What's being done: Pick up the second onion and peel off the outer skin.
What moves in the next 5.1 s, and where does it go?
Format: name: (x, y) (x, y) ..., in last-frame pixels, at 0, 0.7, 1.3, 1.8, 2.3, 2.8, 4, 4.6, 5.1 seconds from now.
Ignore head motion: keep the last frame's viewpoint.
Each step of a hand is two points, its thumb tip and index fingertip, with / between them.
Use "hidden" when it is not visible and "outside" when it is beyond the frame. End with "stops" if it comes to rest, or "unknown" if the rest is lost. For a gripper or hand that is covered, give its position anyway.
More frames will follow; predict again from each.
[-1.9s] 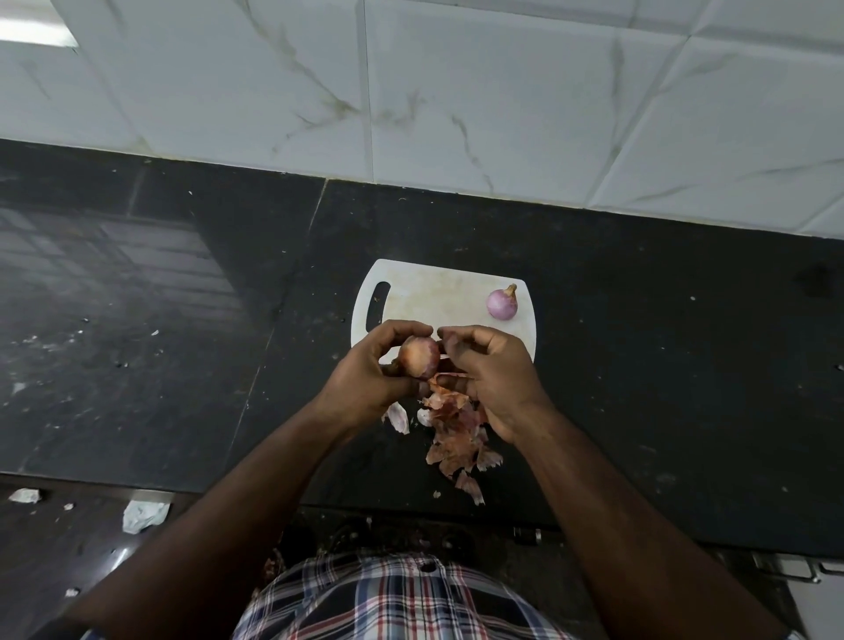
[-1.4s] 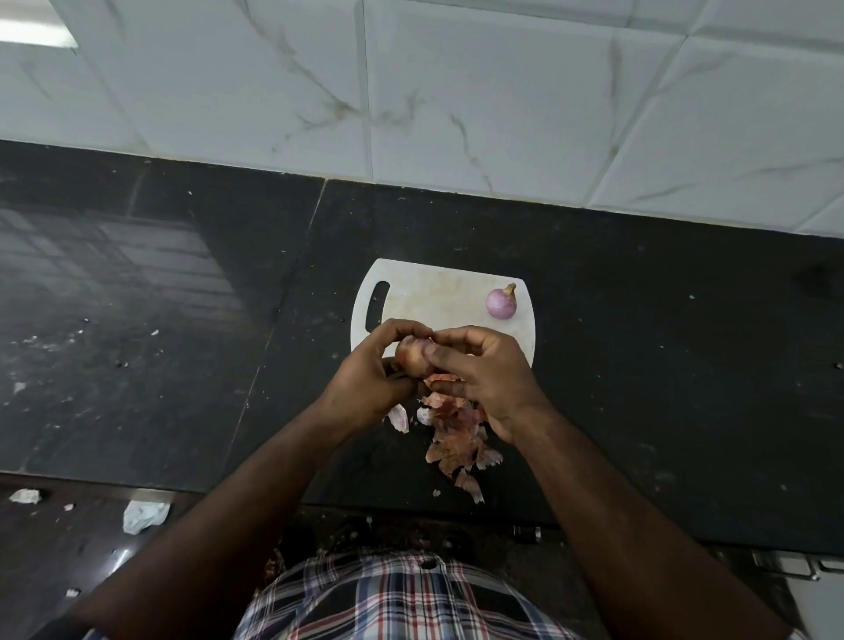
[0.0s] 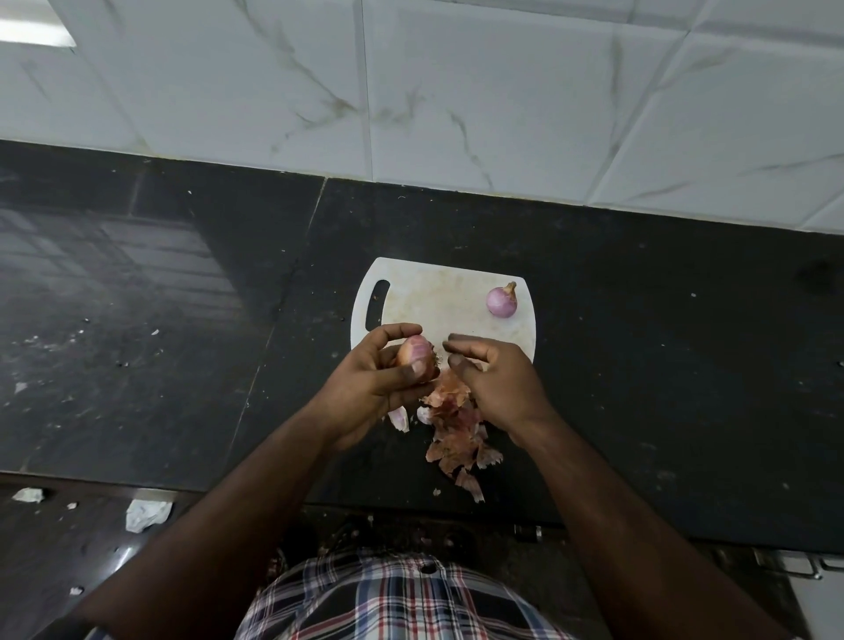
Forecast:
left hand: (422, 372)/(420, 337) (420, 372)/(412, 339) (424, 375)/(421, 336) (436, 369)/(431, 327) (424, 357)/(430, 328) stops
right hand: (452, 358)/(444, 340) (445, 351)/(437, 345) (437, 351)/(428, 343) (443, 334)/(437, 325) (429, 353)/(432, 344) (425, 358)/(430, 353) (431, 355)/(440, 334) stops

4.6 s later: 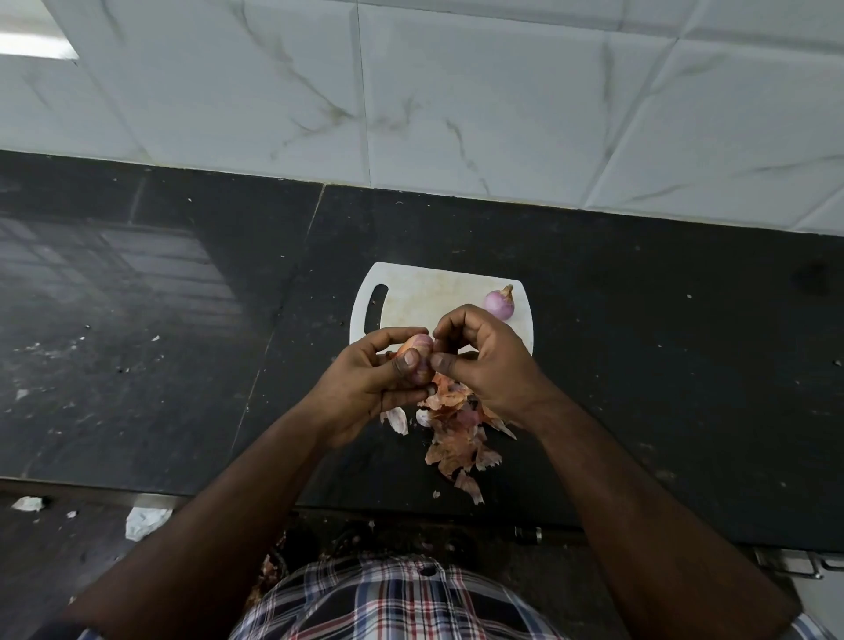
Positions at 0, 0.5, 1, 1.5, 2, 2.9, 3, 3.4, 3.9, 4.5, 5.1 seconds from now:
left hand: (418, 357)/(429, 335) (420, 354)/(432, 336) (410, 340)/(434, 346) (401, 323)/(423, 346) (417, 337)/(427, 336) (434, 383)/(427, 335) (435, 380)/(428, 332) (436, 379)/(433, 335) (428, 383)/(435, 332) (426, 361)/(424, 325) (417, 349)/(435, 333)
right hand: (429, 359)/(435, 339) (432, 356)/(435, 338) (448, 362)/(439, 353) (453, 371)/(434, 366) (414, 358)/(418, 339) (430, 352)/(425, 325) (434, 353)/(426, 329) (443, 350)/(439, 344) (449, 339)/(436, 318) (447, 335)/(438, 307) (430, 345)/(427, 306)

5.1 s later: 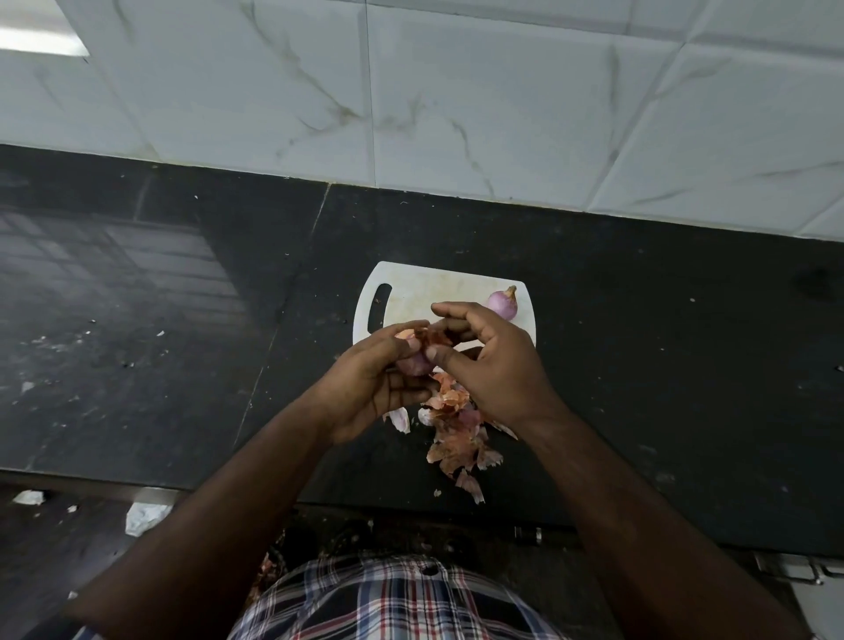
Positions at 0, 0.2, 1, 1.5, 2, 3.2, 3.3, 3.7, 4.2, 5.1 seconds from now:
left hand: (421, 346)/(438, 331) (429, 357)/(418, 334) (417, 351)/(423, 333) (424, 355)/(433, 340) (425, 353)/(433, 337) (412, 337)/(429, 324) (412, 339)/(423, 326) (418, 347)/(435, 326) (419, 347)/(435, 323) (417, 345)/(431, 315)
right hand: (434, 343)/(432, 304) (440, 337)/(432, 306) (443, 327)/(441, 297) (441, 339)/(434, 319) (432, 340)/(434, 319) (464, 348)/(456, 339) (464, 358)/(452, 342) (438, 350)/(436, 326) (437, 345)/(436, 325) (442, 346)/(445, 322)

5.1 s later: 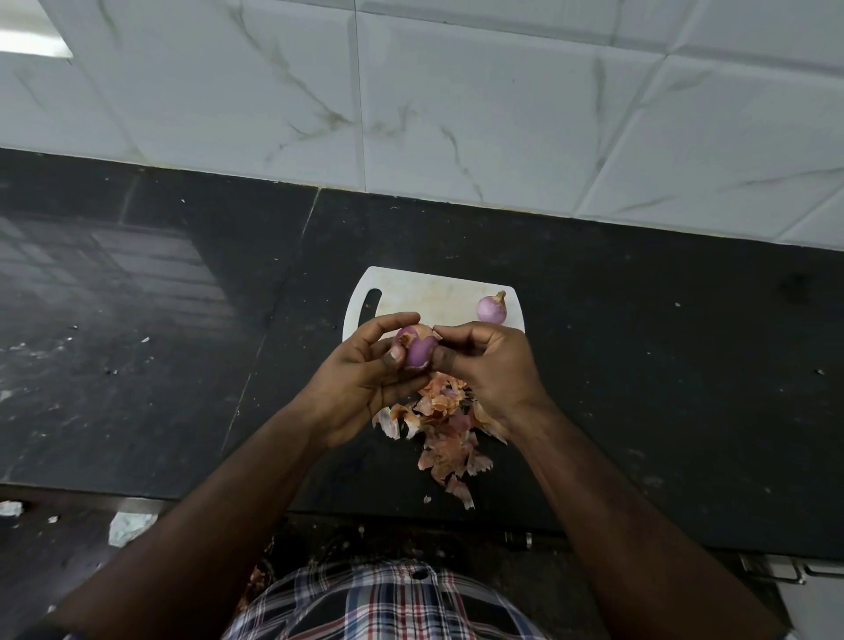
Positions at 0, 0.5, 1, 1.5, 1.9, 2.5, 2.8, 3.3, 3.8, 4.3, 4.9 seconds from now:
small red onion: (417, 347) (419, 352) (424, 354) (418, 356) (407, 339) (417, 349) (419, 347) (406, 347) (408, 349) (407, 353) (397, 341)
left hand: (406, 352)/(421, 321) (416, 358)/(424, 328) (423, 364)/(430, 332) (421, 368)/(419, 332) (402, 346)/(412, 312) (420, 369)/(420, 326) (414, 352)/(414, 325) (403, 342)/(412, 338) (391, 339)/(412, 333) (406, 347)/(408, 333) (381, 331)/(400, 328)
right hand: (432, 352)/(435, 328) (438, 359)/(436, 335) (440, 353)/(440, 335) (442, 359)/(440, 332) (440, 358)/(436, 346) (424, 354)/(427, 339) (446, 352)/(437, 336) (428, 357)/(440, 335) (432, 342)/(431, 330) (435, 353)/(432, 342) (450, 367)/(437, 362)

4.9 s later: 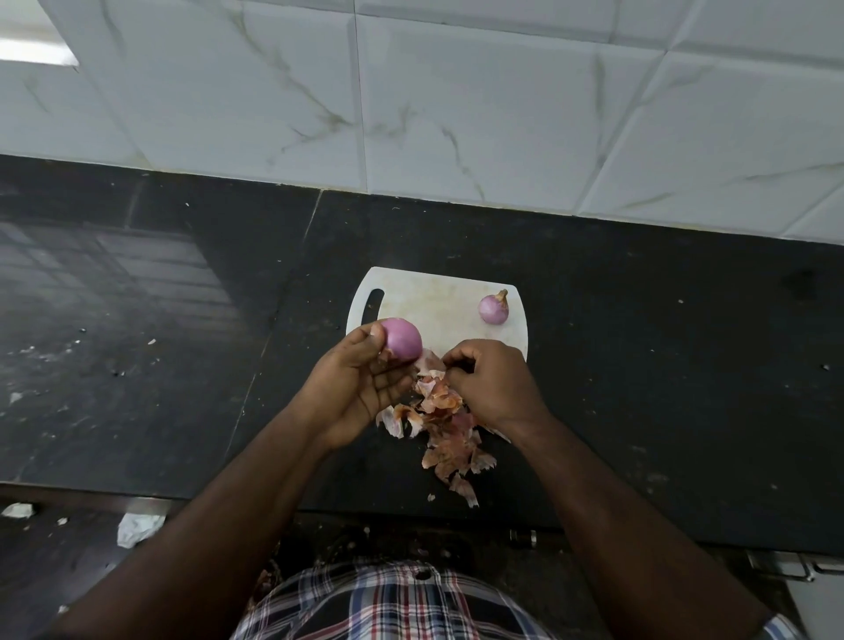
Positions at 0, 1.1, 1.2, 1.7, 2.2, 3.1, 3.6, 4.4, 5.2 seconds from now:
small red onion: (400, 340) (414, 346) (415, 348) (413, 345) (417, 346) (407, 349) (413, 350) stops
left hand: (383, 330)/(402, 327) (404, 339)/(408, 341) (403, 339)/(410, 341) (408, 339)/(410, 332) (415, 345)/(412, 332) (399, 353)/(410, 326) (419, 381)/(420, 327) (431, 378)/(424, 331) (425, 375)/(422, 329)
right hand: (452, 366)/(439, 361) (433, 344)/(428, 327) (440, 335)/(428, 330) (430, 359)/(431, 324) (431, 366)/(425, 335) (458, 350)/(449, 335) (409, 351)/(418, 329) (443, 337)/(437, 333) (431, 336)/(429, 331)

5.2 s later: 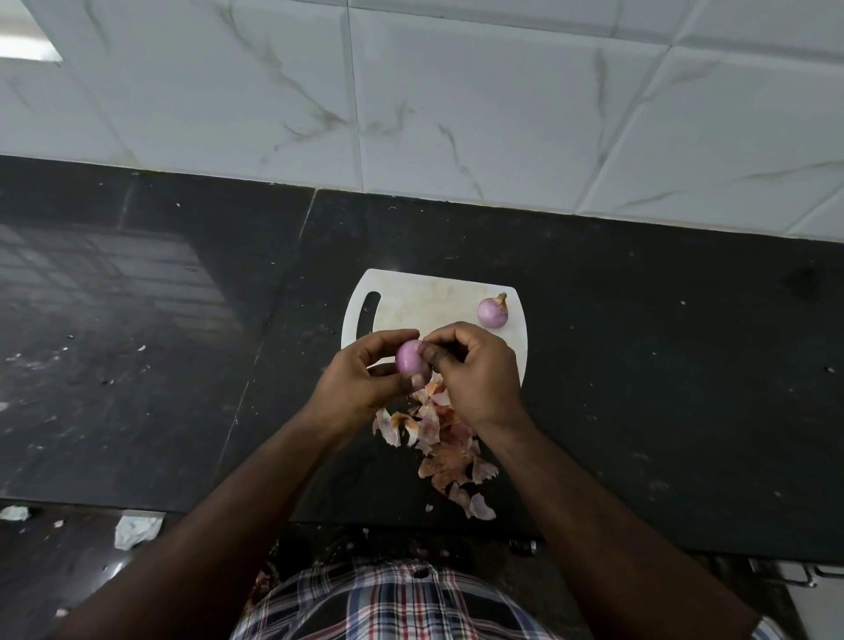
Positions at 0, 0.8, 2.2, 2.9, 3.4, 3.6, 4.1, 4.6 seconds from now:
small red onion: (413, 359) (414, 358) (412, 372) (412, 379) (402, 369) (411, 374) (400, 368) (402, 374)
left hand: (422, 385)/(419, 337) (429, 378)/(417, 340) (421, 391)/(416, 349) (418, 404)/(418, 358) (405, 383)/(402, 349) (412, 391)/(416, 356) (405, 383)/(402, 347) (400, 386)/(410, 352)
right hand: (428, 345)/(426, 339) (435, 358)/(429, 350) (431, 369)/(446, 390) (437, 375)/(445, 387) (433, 397)/(425, 371) (422, 379)/(436, 381) (420, 381)/(424, 395) (419, 379)/(433, 396)

